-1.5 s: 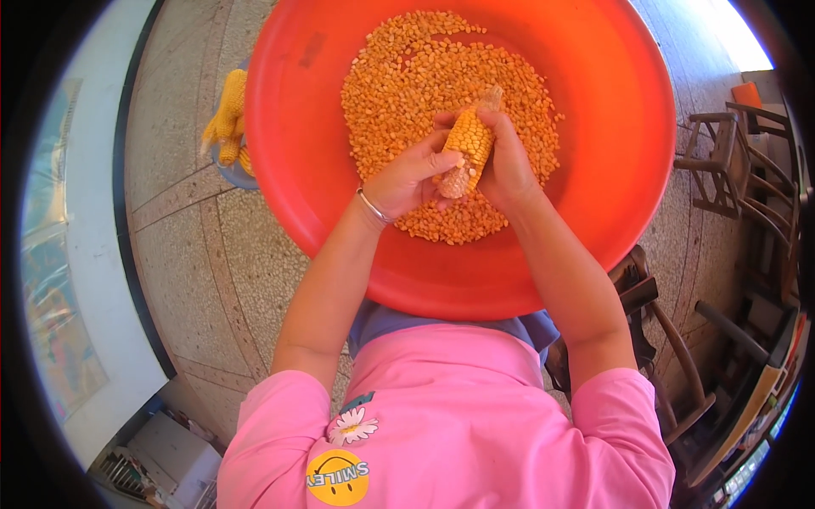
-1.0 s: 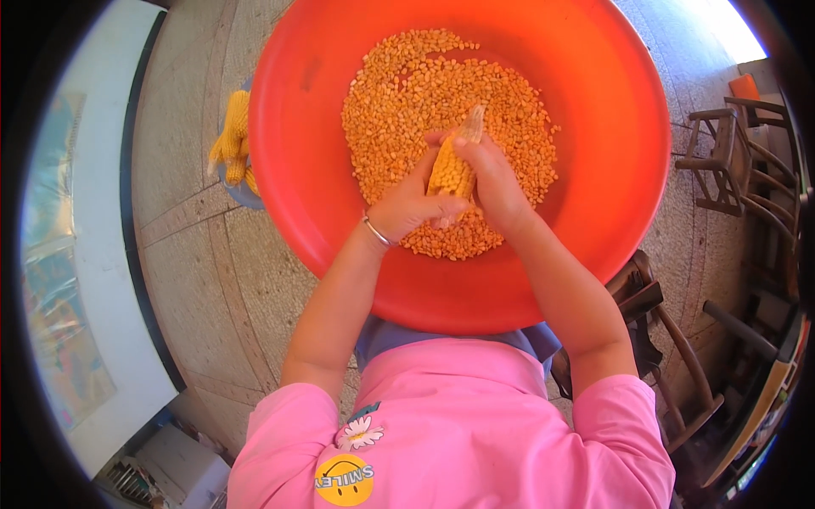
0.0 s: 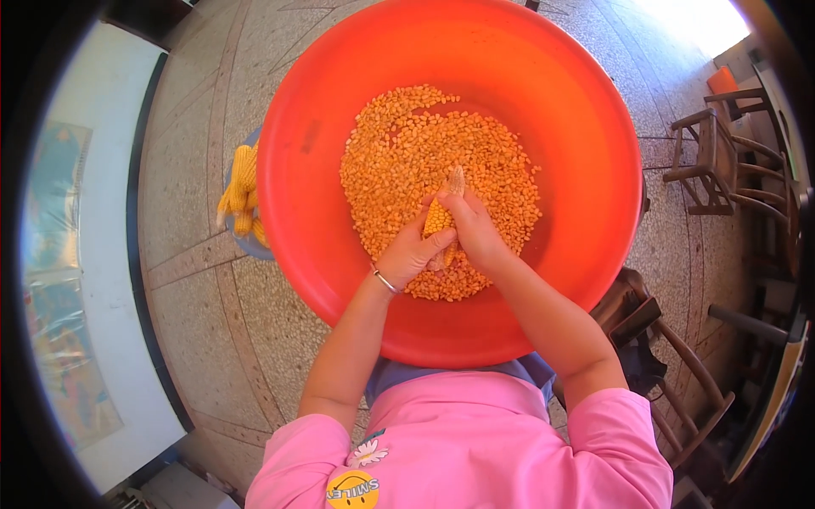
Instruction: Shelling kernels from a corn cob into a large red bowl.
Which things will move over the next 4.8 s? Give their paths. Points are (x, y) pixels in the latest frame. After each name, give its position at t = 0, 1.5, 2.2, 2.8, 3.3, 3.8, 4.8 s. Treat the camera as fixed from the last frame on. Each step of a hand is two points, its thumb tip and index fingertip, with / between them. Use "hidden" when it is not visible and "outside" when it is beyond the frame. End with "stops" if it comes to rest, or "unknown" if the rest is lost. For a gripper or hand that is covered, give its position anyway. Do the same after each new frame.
left hand: (452, 229)/(449, 212) (441, 226)/(458, 205) (451, 230)/(449, 199) (442, 233)/(453, 212) (435, 218)/(453, 199) (450, 241)/(454, 204) (428, 214)/(455, 211)
right hand: (448, 194)/(433, 200) (461, 185)/(437, 195) (450, 192)/(427, 201) (454, 190)/(425, 200) (460, 185)/(435, 190) (448, 193)/(427, 200) (452, 188)/(429, 203)

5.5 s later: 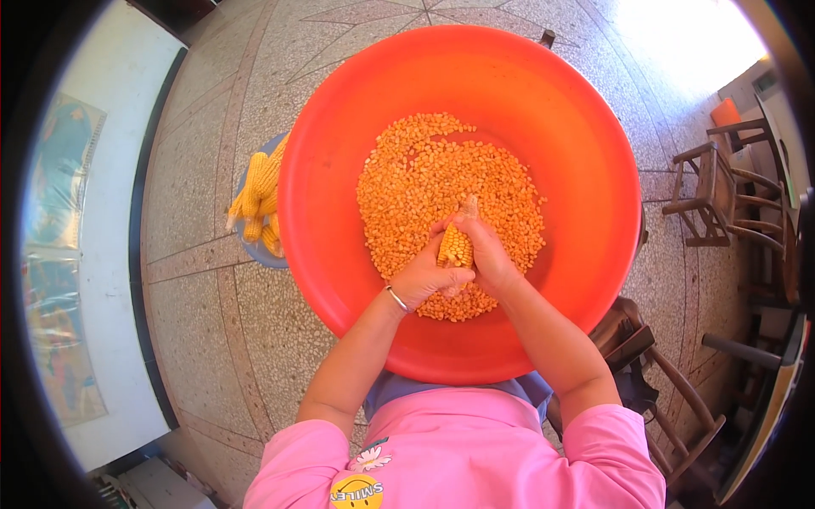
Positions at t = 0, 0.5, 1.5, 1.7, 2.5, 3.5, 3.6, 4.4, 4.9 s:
partly shelled corn cob: (457, 247) (459, 246) (459, 249) (456, 246) (457, 249) (458, 244) (457, 244) (449, 227) (448, 228)
left hand: (469, 272)/(469, 236) (458, 257)/(466, 232) (447, 244)/(457, 225) (466, 260)/(460, 228) (452, 251)/(463, 233) (455, 250)/(462, 227) (458, 252)/(460, 223) (462, 263)/(454, 219) (460, 260)/(441, 213)
right hand: (461, 216)/(442, 229) (464, 215)/(443, 226) (461, 217)/(443, 227) (460, 219)/(446, 229) (461, 219)/(444, 232) (463, 215)/(440, 223) (464, 214)/(440, 222) (447, 244)/(444, 213) (437, 237)/(444, 211)

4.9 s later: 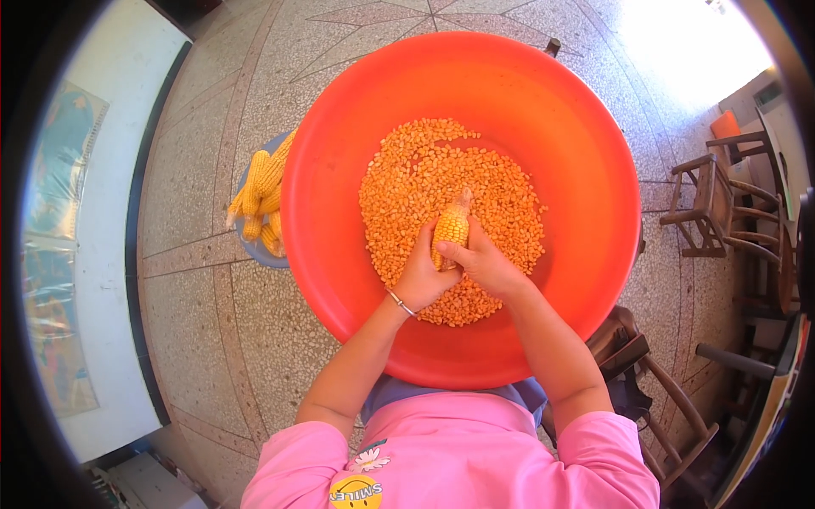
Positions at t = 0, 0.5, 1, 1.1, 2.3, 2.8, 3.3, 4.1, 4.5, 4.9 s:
left hand: (461, 265)/(444, 219) (460, 259)/(438, 212) (461, 260)/(436, 211) (464, 259)/(439, 202) (463, 264)/(442, 204) stops
right hand: (440, 242)/(447, 217) (455, 231)/(444, 214) (443, 239)/(440, 218) (449, 231)/(443, 217) (445, 234)/(445, 213) (433, 249)/(441, 216) (444, 238)/(443, 219) (441, 248)/(445, 215) (445, 246)/(443, 221) (455, 233)/(439, 220)

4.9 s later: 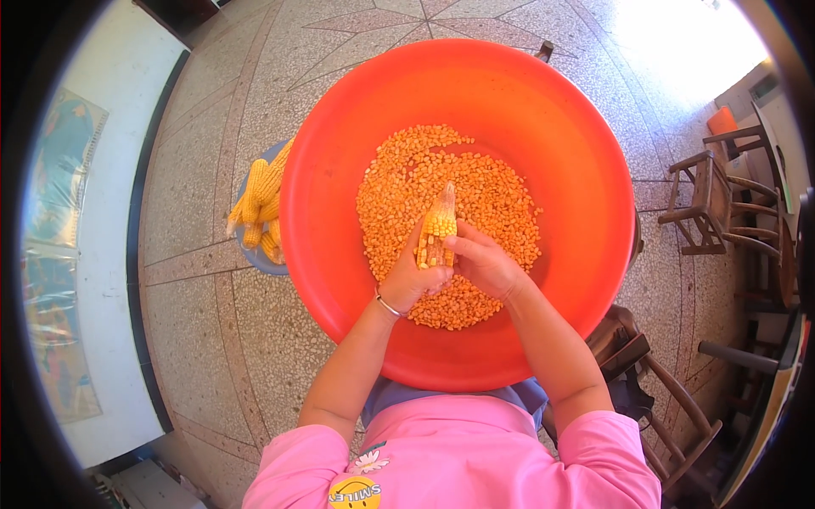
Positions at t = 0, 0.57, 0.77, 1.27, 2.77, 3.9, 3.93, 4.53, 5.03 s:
left hand: (449, 271)/(439, 214) (452, 272)/(446, 220) (453, 272)/(449, 230) (452, 269)/(451, 238) (442, 264)/(444, 241) (446, 276)/(442, 228) (445, 276)/(442, 228) (449, 276)/(443, 228) (449, 269)/(438, 222)
right hand: (448, 238)/(433, 225) (440, 242)/(432, 229) (432, 246)/(430, 233) (435, 244)/(430, 234) (450, 230)/(436, 231) (439, 241)/(430, 236) (439, 241)/(430, 235) (440, 247)/(430, 231) (446, 233)/(433, 231)

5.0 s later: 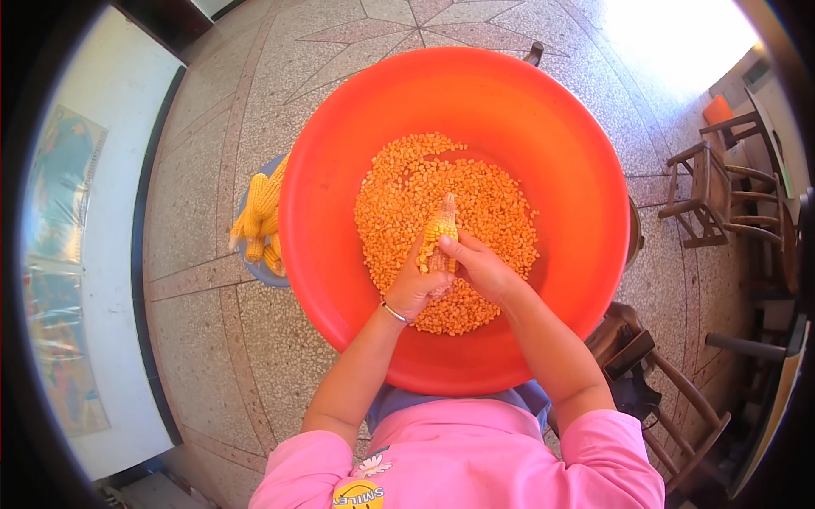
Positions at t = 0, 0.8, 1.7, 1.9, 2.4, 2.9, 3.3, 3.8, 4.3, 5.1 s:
left hand: (447, 275)/(435, 230) (437, 278)/(439, 239) (433, 275)/(440, 253) (446, 277)/(441, 234) (450, 271)/(435, 220) stops
right hand: (442, 240)/(430, 238) (446, 245)/(429, 237) (446, 250)/(428, 239) (437, 250)/(428, 240) (441, 240)/(435, 238) (440, 241)/(432, 236) (440, 241)/(430, 236) (438, 245)/(437, 236) (444, 235)/(436, 230) (456, 226)/(435, 227)

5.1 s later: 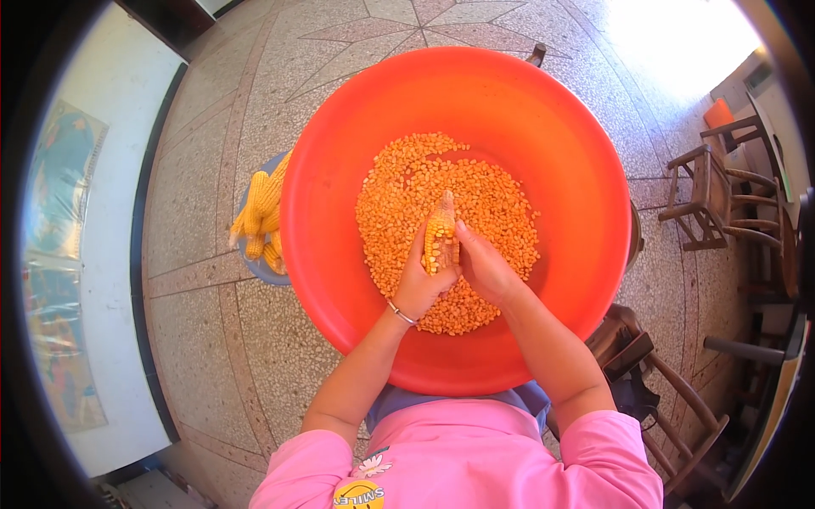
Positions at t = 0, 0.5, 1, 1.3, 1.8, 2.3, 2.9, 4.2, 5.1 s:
right hand: (459, 226)/(437, 226) (449, 234)/(437, 230) (436, 250)/(435, 233) (452, 233)/(434, 230) (442, 245)/(435, 239) (454, 230)/(436, 229) (454, 231)/(438, 227) (437, 246)/(434, 228) (451, 232)/(446, 222)

